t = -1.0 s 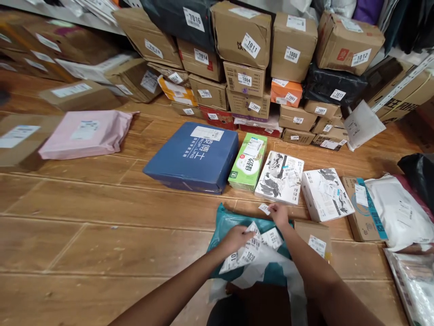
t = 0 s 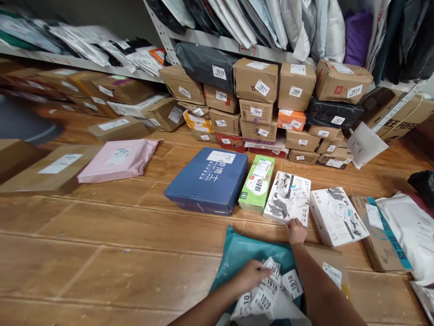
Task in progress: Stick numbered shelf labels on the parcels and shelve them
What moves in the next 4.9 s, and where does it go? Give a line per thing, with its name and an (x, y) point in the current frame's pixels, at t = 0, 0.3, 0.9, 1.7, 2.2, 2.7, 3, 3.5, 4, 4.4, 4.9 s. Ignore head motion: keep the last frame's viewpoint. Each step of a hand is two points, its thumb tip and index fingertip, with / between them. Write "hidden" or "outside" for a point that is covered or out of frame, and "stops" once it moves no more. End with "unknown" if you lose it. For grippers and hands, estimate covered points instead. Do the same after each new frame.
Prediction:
long strip of numbered labels: (266, 296) (265, 296) (265, 288) (264, 259) (264, 262) (244, 252) (241, 272) (241, 272) (237, 253) (242, 250) (242, 256)
white number label 1017: (273, 268) (271, 271) (271, 263) (267, 233) (266, 234) (246, 225) (254, 210) (258, 213) hidden hidden hidden
white number label 1018: (270, 284) (268, 287) (268, 276) (266, 246) (265, 247) (244, 234) (243, 251) (241, 251) (237, 231) (236, 229) (234, 235)
white number label 1020: (264, 303) (262, 304) (263, 295) (263, 264) (264, 266) (245, 247) (243, 270) (244, 269) (239, 251) (245, 245) (243, 252)
left hand: (276, 271)/(266, 280) (274, 271)/(265, 281) (273, 264)/(266, 273) (267, 237)/(266, 242) (265, 235)/(266, 237) (248, 240)/(239, 249) (246, 251)/(231, 261) (248, 249)/(236, 258) (238, 233)/(237, 245) (239, 230)/(239, 243) (240, 233)/(241, 234)
right hand: (288, 224)/(288, 226) (290, 224)/(291, 226) (294, 224)/(295, 216) (270, 234)/(269, 232) (270, 230)/(269, 230) (251, 219)/(251, 221) (252, 210)/(252, 213) (254, 208)/(262, 208) (243, 232)/(246, 233) (244, 225)/(242, 232) (241, 230)/(245, 243)

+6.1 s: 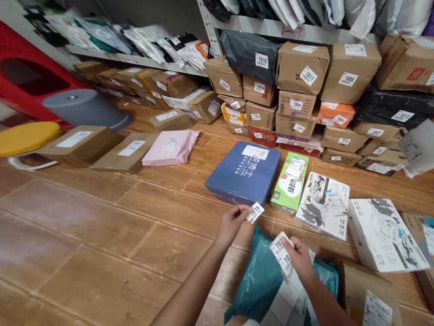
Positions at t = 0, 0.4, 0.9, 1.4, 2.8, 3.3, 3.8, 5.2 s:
long strip of numbered labels: (285, 257) (288, 257) (284, 257) (279, 260) (311, 268) (316, 287) (324, 296) outside
white number label 1018: (255, 213) (251, 208) (248, 209) (227, 203) (232, 198) stops
white number label 1020: (279, 244) (284, 244) (279, 244) (276, 247) (310, 242) (316, 264) hidden outside
white number label 1021: (287, 260) (290, 259) (285, 260) (280, 262) (311, 261) (311, 281) hidden outside
left hand: (253, 209)/(251, 213) (243, 200)/(245, 207) (242, 207)/(242, 210) (233, 202)/(228, 204) (320, 256)/(312, 256) (324, 258)/(307, 269) (328, 279)/(315, 286) outside
right hand: (281, 238)/(291, 253) (285, 240)/(292, 255) (282, 240)/(289, 255) (279, 242)/(286, 257) (318, 251)/(316, 254) outside unknown

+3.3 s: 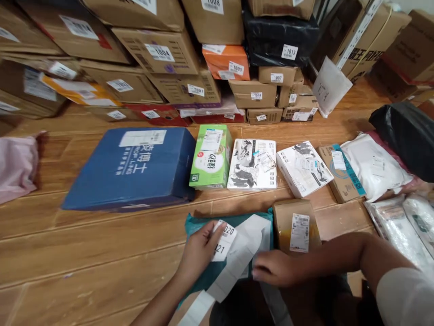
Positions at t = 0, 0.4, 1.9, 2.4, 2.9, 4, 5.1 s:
long strip of numbered labels: (231, 249) (239, 251) (285, 263) (287, 257) (298, 313) outside (273, 312)
white number label 1020: (227, 231) hidden (287, 248) (286, 239) (331, 226) (319, 267) hidden
white number label 1021: (220, 249) hidden (287, 263) (288, 255) outside outside (276, 296)
white number label 1013: hidden hidden hidden (290, 271) outside hidden (275, 319)
left hand: (230, 223)/(221, 239) (241, 236)/(233, 247) (294, 252)/(290, 259) (291, 260)/(289, 264) outside outside (273, 308)/outside

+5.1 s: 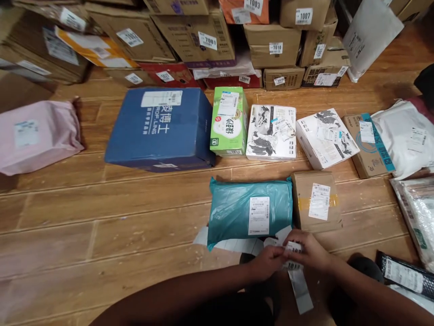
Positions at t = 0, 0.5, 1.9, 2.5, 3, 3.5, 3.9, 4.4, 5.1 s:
long strip of numbered labels: (292, 261) (287, 248) (277, 259) (271, 242) (266, 244) (265, 239) (303, 257) hidden hidden
teal plastic mailer bag: (250, 210) (250, 210) (250, 210) (226, 202) (225, 199) (225, 195) (239, 213) stops
white number label 1021: (294, 249) (285, 231) (306, 200) (267, 194) (266, 196) hidden hidden hidden hidden
white number label 1013: (293, 266) (288, 247) hidden hidden hidden hidden hidden hidden hidden
left hand: (292, 257)/(288, 272) (285, 231)/(285, 238) (282, 228)/(290, 227) (263, 228)/(261, 231) (262, 229)/(261, 233) (262, 225)/(259, 228) (283, 292)/(302, 275) unknown
right hand: (283, 255)/(285, 251) (289, 231)/(290, 229) (311, 202)/(312, 203) (268, 197)/(264, 196) (263, 200)/(268, 189) (254, 197)/(266, 186) (350, 322)/(310, 271) unknown

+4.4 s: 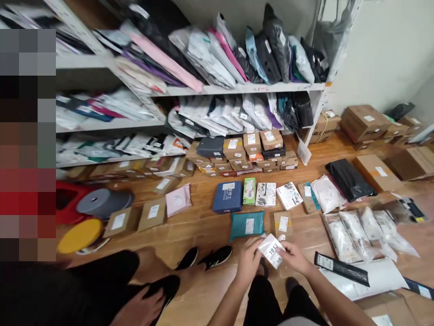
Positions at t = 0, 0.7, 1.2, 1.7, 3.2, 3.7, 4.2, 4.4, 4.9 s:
long strip of numbered labels: (272, 251) outside hidden hidden outside outside outside outside outside
white number label 1013: (271, 248) outside hidden hidden outside outside outside outside outside
white number label 1014: (277, 260) outside hidden hidden hidden hidden outside outside outside
left hand: (264, 247)/(270, 242) outside unknown
right hand: (276, 250)/(272, 255) outside unknown

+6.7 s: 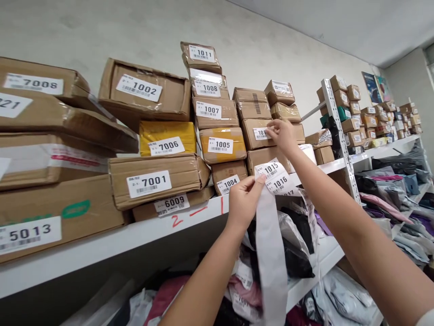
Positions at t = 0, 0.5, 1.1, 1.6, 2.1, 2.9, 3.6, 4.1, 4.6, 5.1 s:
long strip of numbered labels: (278, 186) (273, 192) (281, 219) (297, 220) (272, 210) (254, 229) (261, 244) (275, 240) (274, 253) (316, 242)
white number label 1015: (269, 169) (267, 170) (268, 170) (286, 176) (267, 170) (258, 134) (252, 110) stops
white number label 1016: (279, 184) (274, 186) (273, 187) (290, 193) (273, 185) (250, 186) (259, 194) (270, 189) (277, 199) (303, 156)
left hand: (267, 176)/(259, 194) (263, 177)/(259, 192) (261, 175)/(263, 186) (279, 180)/(281, 191) (277, 169)/(270, 172) (255, 189)/(255, 192) (265, 197)/(263, 199) (275, 193)/(273, 194) (278, 199)/(275, 199) (303, 197)/(298, 198)
right hand: (264, 129)/(267, 122) (296, 211)/(289, 211) (308, 281)/(294, 276) (304, 177)/(294, 170) (269, 164)/(272, 165) unknown

